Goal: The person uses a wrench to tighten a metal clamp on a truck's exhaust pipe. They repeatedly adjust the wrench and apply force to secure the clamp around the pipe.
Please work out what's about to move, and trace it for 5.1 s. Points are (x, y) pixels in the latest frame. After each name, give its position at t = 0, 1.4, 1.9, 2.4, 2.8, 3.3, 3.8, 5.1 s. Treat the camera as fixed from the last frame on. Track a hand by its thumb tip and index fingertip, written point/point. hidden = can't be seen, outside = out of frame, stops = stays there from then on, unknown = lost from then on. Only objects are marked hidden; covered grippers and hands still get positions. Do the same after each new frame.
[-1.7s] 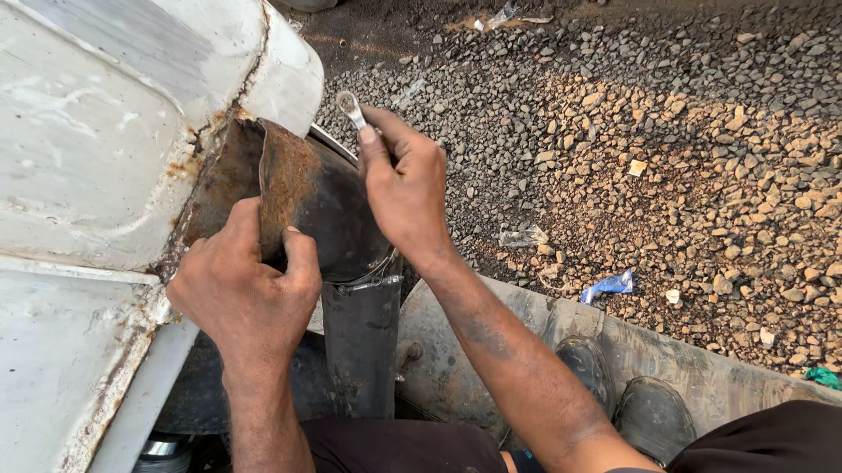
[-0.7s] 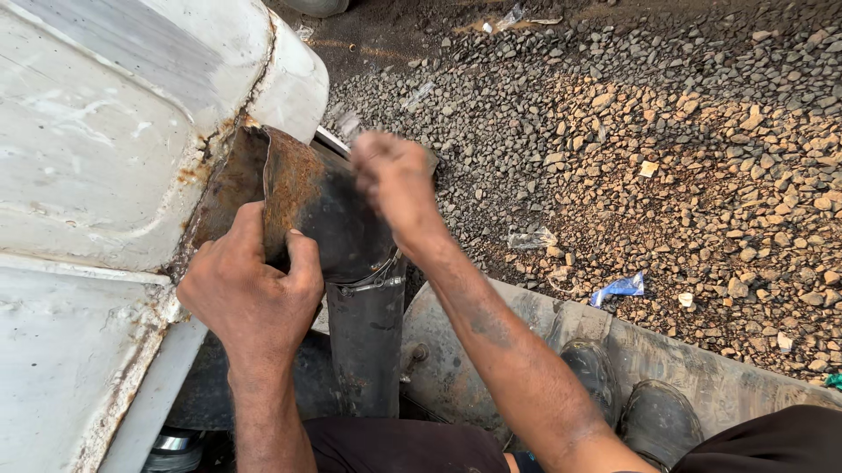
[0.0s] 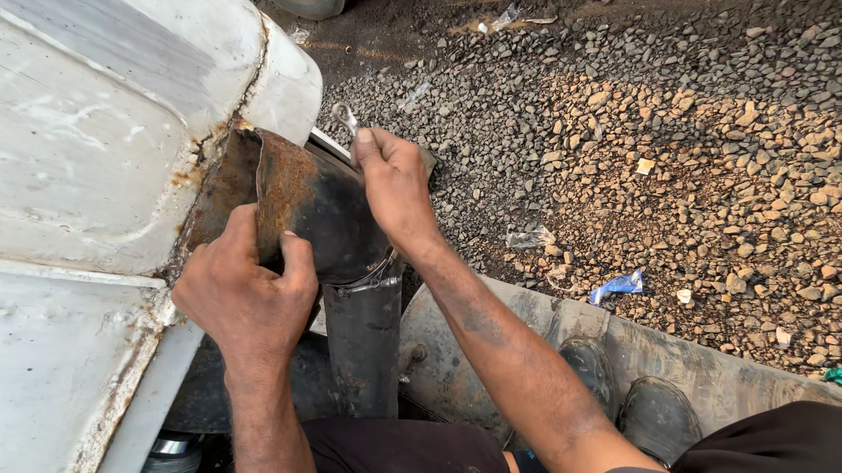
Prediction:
silver ring wrench: (360, 139) (357, 144) (352, 146) (339, 164) (358, 147) (336, 187) (277, 232) (323, 275)
left hand: (280, 235)/(265, 219) (282, 236)/(262, 214) (282, 235)/(262, 213) (282, 237)/(262, 212) (286, 233)/(262, 207) (284, 235)/(255, 217) (186, 343)/(163, 311) (291, 293)/(328, 309)
right hand: (352, 145)/(352, 181) (347, 141)/(352, 177) (347, 142)/(349, 171) (343, 148)/(347, 178) (343, 147)/(344, 172) (328, 185)/(339, 207) (265, 238)/(283, 255) (366, 302)/(393, 314)

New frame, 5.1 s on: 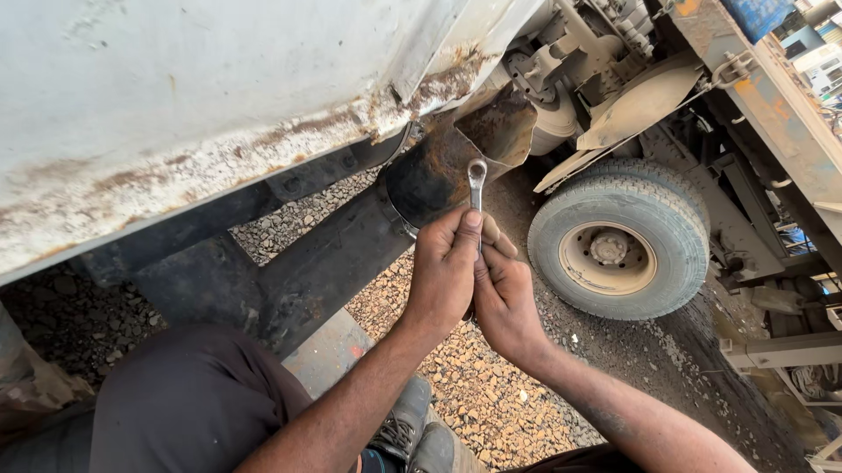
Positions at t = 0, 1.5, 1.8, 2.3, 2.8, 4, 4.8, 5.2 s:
silver ring wrench: (476, 217) (444, 214) (445, 221) (442, 218) (445, 209) (465, 197) (518, 176) (531, 164)
left hand: (477, 213)/(496, 244) (437, 205)/(463, 233) (440, 201)/(463, 235) (438, 197)/(456, 230) (445, 195)/(462, 225) (463, 194)/(484, 211) (468, 207)/(430, 149) (466, 207)/(428, 150)
right hand: (471, 255)/(459, 275) (456, 257)/(441, 270) (446, 269)/(434, 282) (442, 272)/(431, 294) (458, 253)/(443, 285) (479, 241)/(453, 253) (544, 196)/(540, 201) (548, 185)/(541, 193)

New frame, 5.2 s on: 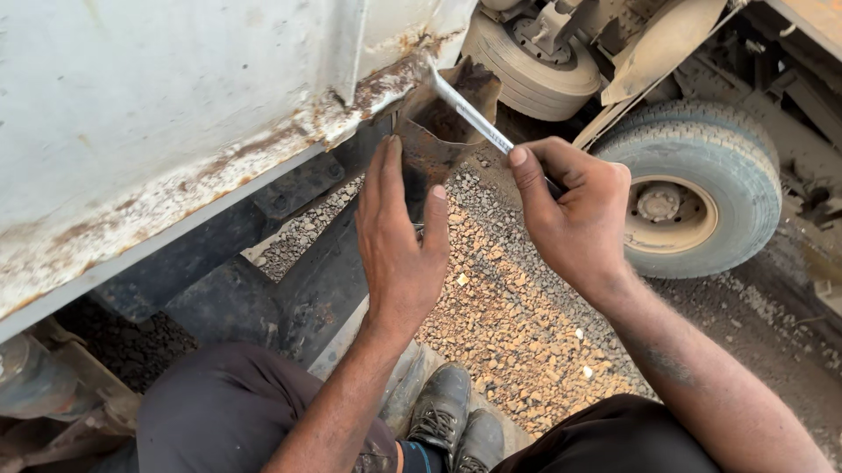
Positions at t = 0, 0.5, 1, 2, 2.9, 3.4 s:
silver ring wrench: (492, 134) (486, 143) (512, 119) (552, 97) (557, 97) (548, 101)
right hand: (512, 153)/(511, 162) (507, 157)/(499, 135) (529, 132)/(519, 112) (571, 116)/(569, 104) (578, 112)/(578, 106) (585, 113)/(588, 113)

